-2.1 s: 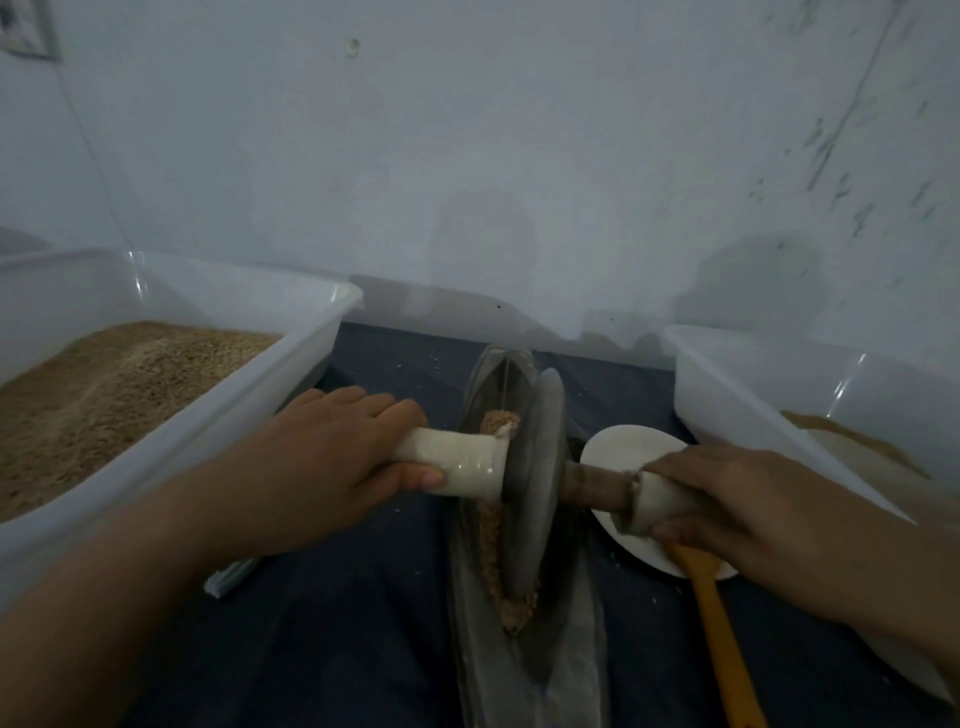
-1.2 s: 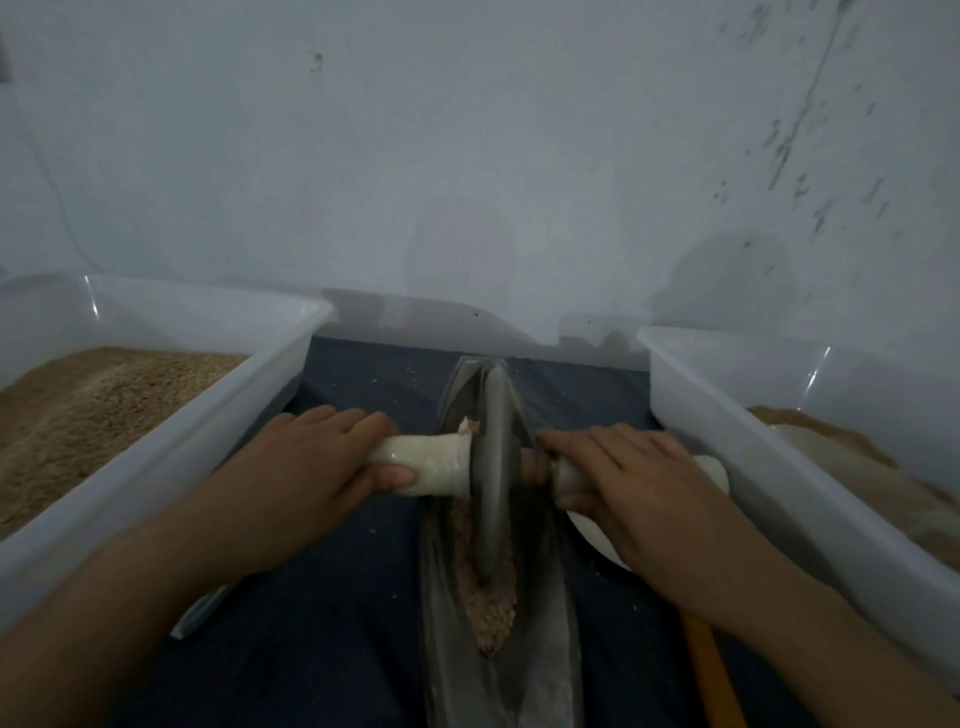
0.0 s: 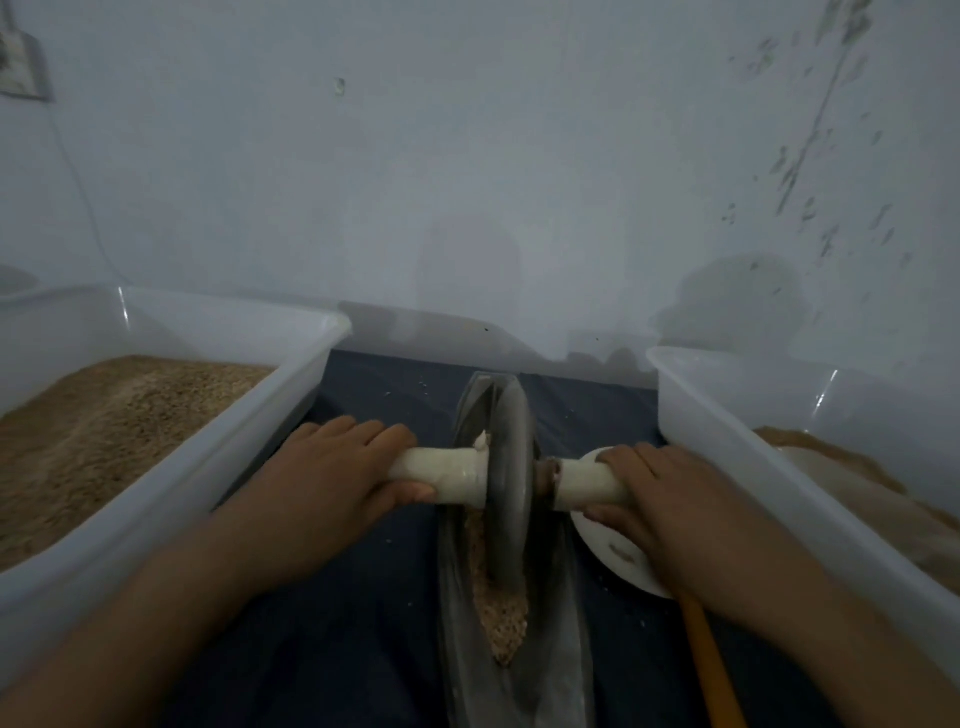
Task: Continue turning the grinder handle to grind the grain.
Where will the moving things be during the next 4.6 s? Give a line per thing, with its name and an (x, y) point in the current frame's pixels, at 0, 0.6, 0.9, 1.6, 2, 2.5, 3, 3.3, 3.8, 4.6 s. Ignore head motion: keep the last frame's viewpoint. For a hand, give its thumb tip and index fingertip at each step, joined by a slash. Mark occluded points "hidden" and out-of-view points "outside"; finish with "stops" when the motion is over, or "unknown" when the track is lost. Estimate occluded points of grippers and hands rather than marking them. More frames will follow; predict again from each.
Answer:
metal grinding wheel with white handles: (510, 480) (507, 449) (517, 505) (516, 495) (511, 472) (513, 506) (507, 451) (514, 506) (507, 450) (504, 452)
left hand: (434, 492)/(426, 453) (441, 458)/(412, 440) (428, 517)/(446, 473) (427, 508)/(442, 470) (437, 471)/(431, 443) (424, 512)/(425, 489) (441, 461)/(417, 436) (419, 519)/(429, 489) (443, 460)/(426, 423) (441, 453)/(424, 426)
right hand: (570, 499)/(574, 452) (574, 493)/(589, 453) (570, 536)/(581, 507) (563, 518)/(557, 464) (561, 496)/(560, 458) (570, 524)/(558, 474) (565, 491)/(569, 455) (571, 522)/(558, 475) (567, 489)/(570, 455) (564, 485)/(566, 449)

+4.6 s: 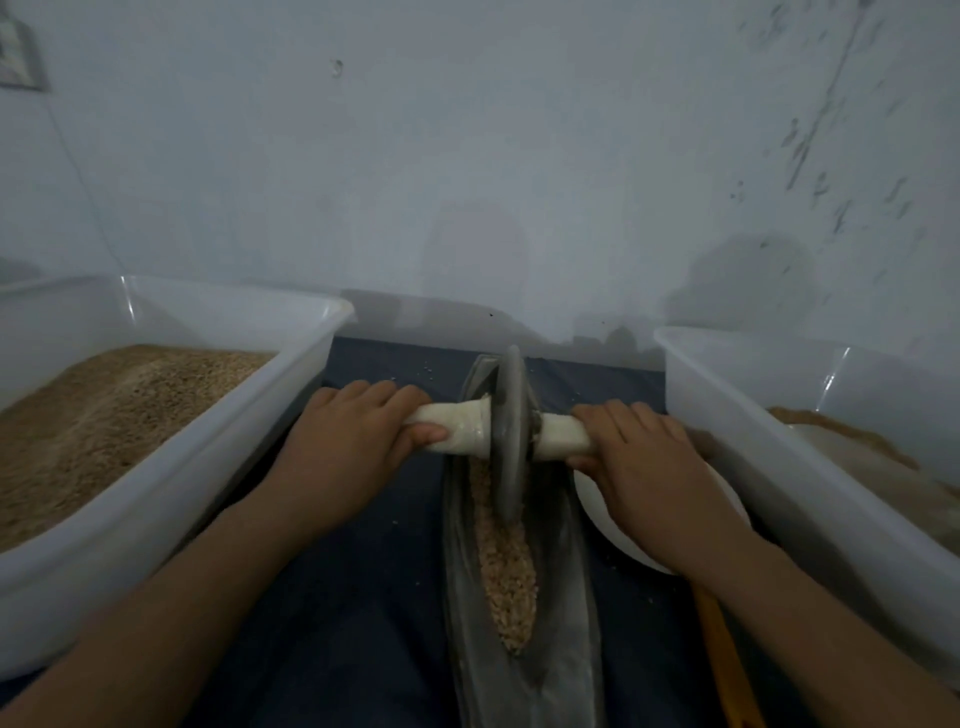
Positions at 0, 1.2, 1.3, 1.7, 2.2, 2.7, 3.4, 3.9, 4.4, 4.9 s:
metal grinding wheel with white handles: (510, 432) (521, 490) (519, 493) (511, 439) (515, 482) (515, 475) (511, 447) (517, 461) (519, 487) (511, 429)
left hand: (445, 432)/(429, 408) (413, 523)/(428, 474) (425, 523)/(422, 481) (421, 476)/(416, 434) (435, 512)/(428, 470) (423, 510)/(428, 461) (445, 465)/(427, 434) (444, 475)/(434, 446) (428, 500)/(410, 482) (449, 442)/(424, 401)
right hand: (571, 465)/(572, 429) (579, 511)/(565, 457) (583, 513)/(563, 464) (569, 482)/(574, 449) (575, 495)/(562, 456) (570, 486)/(562, 446) (574, 492)/(571, 448) (572, 477)/(560, 442) (582, 502)/(575, 472) (578, 469)/(581, 429)

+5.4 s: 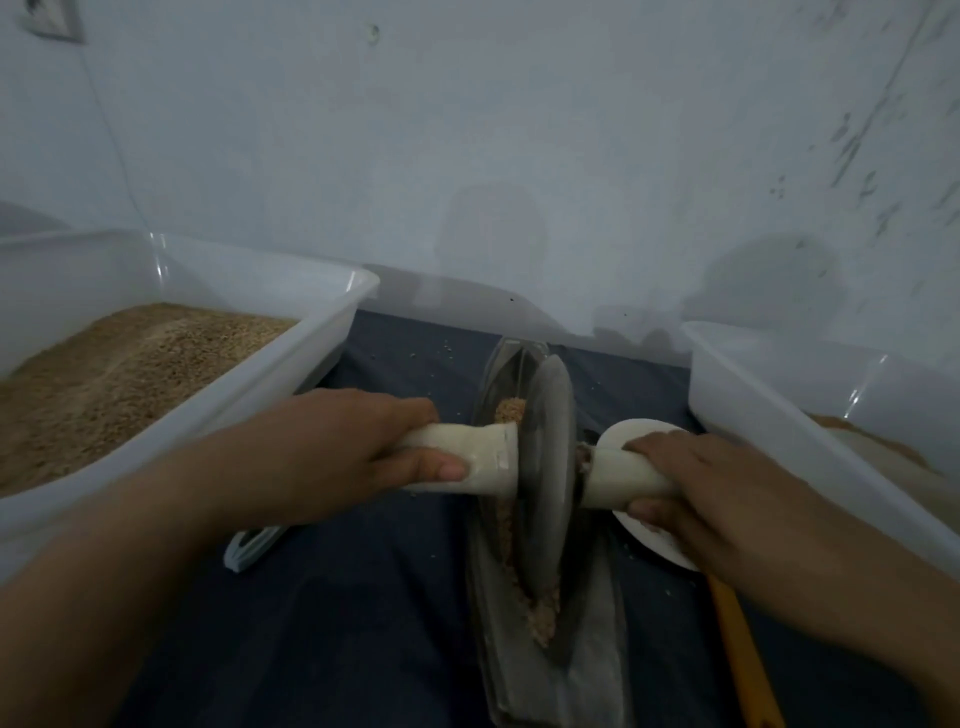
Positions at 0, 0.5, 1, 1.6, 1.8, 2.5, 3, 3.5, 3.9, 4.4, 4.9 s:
metal grinding wheel with white handles: (546, 468) (536, 445) (528, 453) (549, 466) (539, 414) (539, 441) (541, 456) (529, 410) (547, 466) (532, 409) (543, 459)
left hand: (455, 470)/(431, 458) (473, 444)/(433, 435) (483, 446)/(444, 433) (460, 465)/(447, 444) (482, 405)/(457, 379) (483, 421)/(444, 431) (467, 449)/(446, 436) (479, 405)/(429, 405) (456, 460)/(444, 444) (471, 409)/(427, 406) (464, 451)/(444, 441)
right hand: (616, 491)/(603, 457) (607, 531)/(611, 465) (590, 473)/(580, 422) (611, 492)/(590, 438) (596, 425)/(586, 395) (613, 491)/(608, 458) (603, 485)/(589, 429) (601, 466)/(601, 420) (611, 497)/(593, 439) (610, 467)/(604, 416) (607, 483)/(590, 435)

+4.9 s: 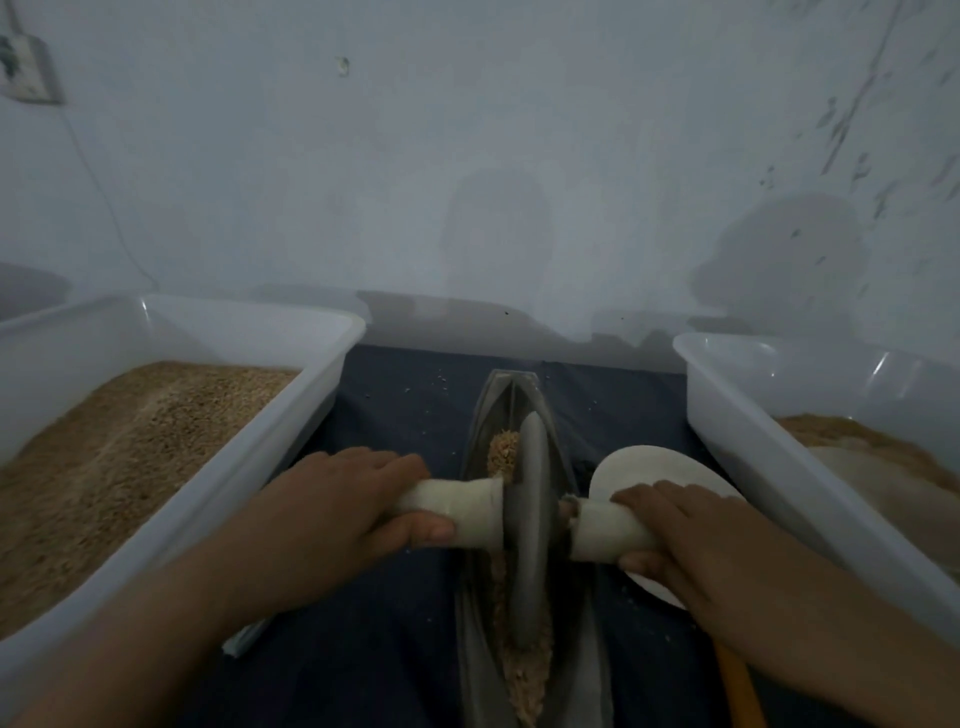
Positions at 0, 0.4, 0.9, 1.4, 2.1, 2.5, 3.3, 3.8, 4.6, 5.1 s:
metal grinding wheel with white handles: (530, 521) (525, 449) (523, 514) (522, 486) (523, 452) (532, 525) (529, 527) (521, 449) (519, 460) (528, 529)
left hand: (443, 536)/(431, 506) (469, 452)/(430, 435) (439, 532)/(423, 506) (458, 501)/(430, 467) (462, 461)/(427, 439) (441, 538)/(432, 507) (433, 539)/(420, 512) (461, 455)/(426, 440) (457, 471)/(431, 436) (429, 545)/(414, 514)
right hand: (597, 538)/(578, 485) (598, 502)/(595, 452) (590, 528)/(573, 475) (595, 543)/(588, 476) (602, 512)/(598, 458) (600, 549)/(585, 495) (605, 552)/(586, 490) (602, 498)/(598, 449) (594, 485)/(587, 441) (611, 549)/(590, 494)

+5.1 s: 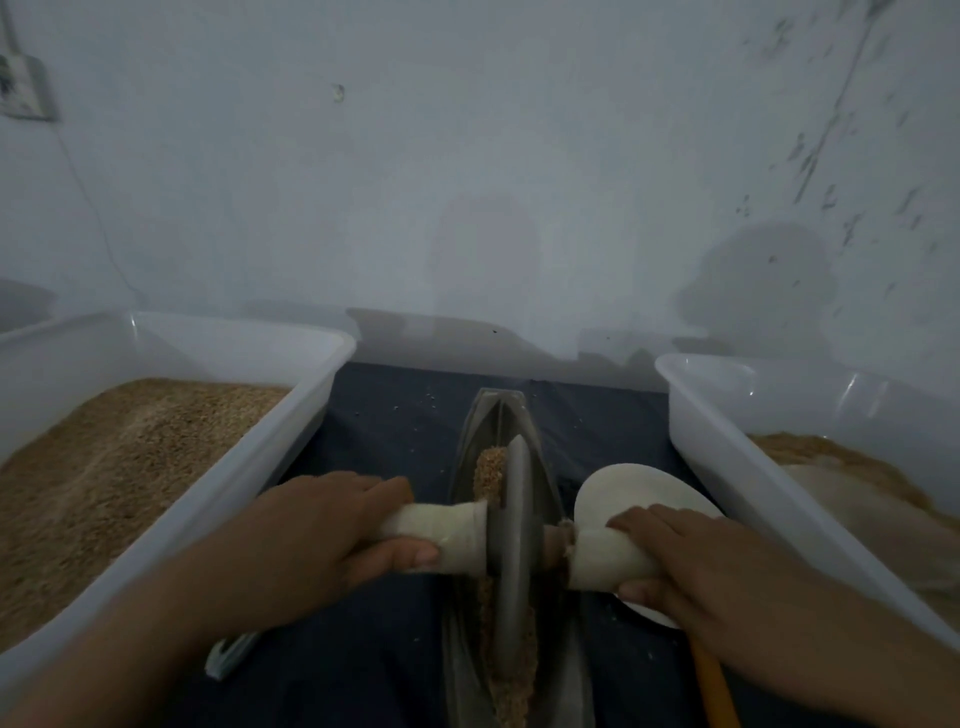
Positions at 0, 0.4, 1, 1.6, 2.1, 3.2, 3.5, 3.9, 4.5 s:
metal grinding wheel with white handles: (513, 546) (507, 471) (511, 519) (514, 543) (508, 470) (519, 528) (518, 518) (512, 502) (507, 482)
left hand: (416, 563)/(401, 532) (445, 484)/(406, 475) (436, 539)/(426, 501) (420, 568)/(419, 529) (433, 498)/(408, 468) (461, 541)/(413, 511) (465, 528)/(413, 510) (458, 513)/(418, 493) (451, 501)/(427, 467)
right hand: (593, 566)/(574, 512) (590, 525)/(585, 472) (589, 538)/(574, 488) (602, 568)/(580, 508) (600, 542)/(594, 475) (607, 557)/(592, 496) (605, 540)/(592, 486) (589, 531)/(580, 478) (559, 517)/(557, 476)

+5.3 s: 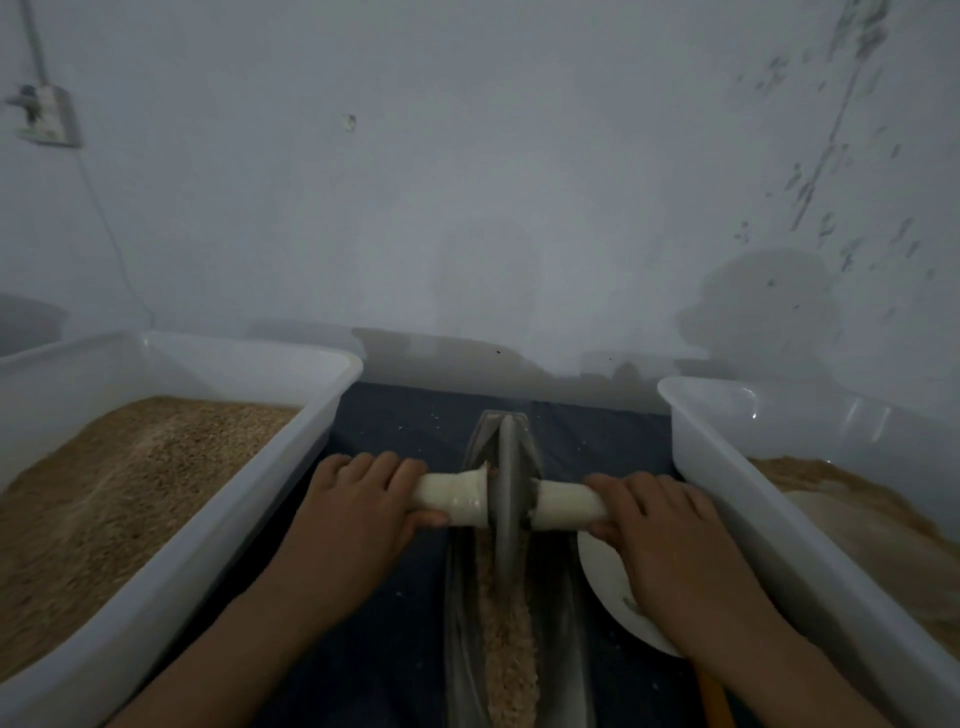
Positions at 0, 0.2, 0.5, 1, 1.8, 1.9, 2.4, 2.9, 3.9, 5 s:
metal grinding wheel with white handles: (509, 501) (517, 525) (536, 579) (519, 530) (520, 529) (522, 559) (509, 505) (525, 568) (511, 511) (518, 555)
left hand: (447, 514)/(414, 503) (460, 537)/(424, 524) (457, 622)/(437, 557) (462, 547)/(425, 532) (459, 530)/(427, 523) (445, 568)/(419, 549) (458, 504)/(421, 498) (437, 580)/(427, 547) (460, 522)/(425, 496) (440, 570)/(412, 547)
right hand: (587, 541)/(578, 481) (577, 556)/(577, 493) (598, 614)/(583, 538) (586, 560)/(574, 502) (575, 553)/(571, 494) (584, 583)/(573, 519) (571, 539)/(583, 501) (587, 592)/(571, 525) (574, 537)/(581, 500) (588, 583)/(575, 518)

